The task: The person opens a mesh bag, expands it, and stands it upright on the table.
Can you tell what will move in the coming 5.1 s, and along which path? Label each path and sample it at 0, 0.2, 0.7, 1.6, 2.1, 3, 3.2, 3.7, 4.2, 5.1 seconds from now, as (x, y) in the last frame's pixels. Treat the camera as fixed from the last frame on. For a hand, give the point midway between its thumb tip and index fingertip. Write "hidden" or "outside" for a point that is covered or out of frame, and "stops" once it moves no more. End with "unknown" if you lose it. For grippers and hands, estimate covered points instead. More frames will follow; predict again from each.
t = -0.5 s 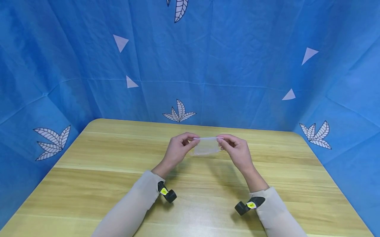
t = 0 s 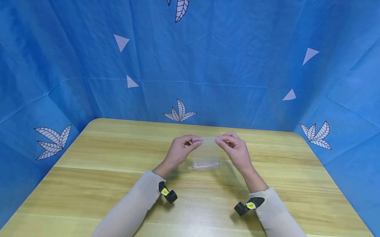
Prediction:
translucent white drawstring mesh bag: (206, 153) (207, 154) (205, 158) (205, 161) (204, 160) (205, 163) (205, 163) (204, 160) stops
left hand: (203, 141) (204, 142) (207, 146) stops
right hand: (217, 141) (214, 143) (211, 147) (210, 149) (210, 147) (210, 148) (210, 148) (209, 148) (212, 146) (212, 145)

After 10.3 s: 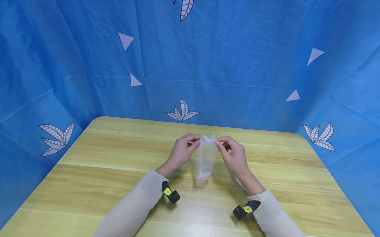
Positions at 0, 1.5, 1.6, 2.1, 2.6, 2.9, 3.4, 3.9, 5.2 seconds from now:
translucent white drawstring mesh bag: (206, 157) (209, 152) (208, 152) (206, 153) (209, 151) (209, 149) (208, 151) (208, 148) (208, 144)

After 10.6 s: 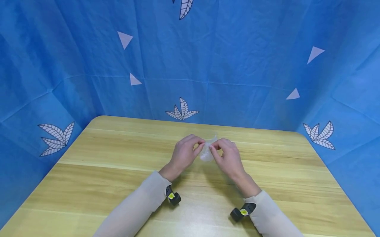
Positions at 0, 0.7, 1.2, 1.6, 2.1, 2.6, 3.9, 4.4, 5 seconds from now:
left hand: (206, 144) (206, 144) (205, 146) (205, 147) (203, 147) (204, 152) (203, 150) stops

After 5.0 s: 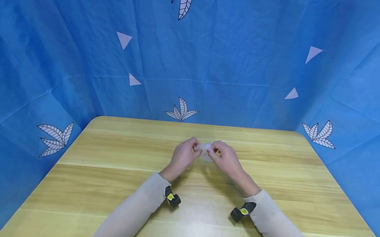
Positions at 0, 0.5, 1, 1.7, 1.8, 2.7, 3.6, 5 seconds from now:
translucent white drawstring mesh bag: (205, 152) (206, 152) (209, 157) (207, 159) (207, 159) (207, 162) (206, 160) (206, 156)
left hand: (201, 149) (205, 146) stops

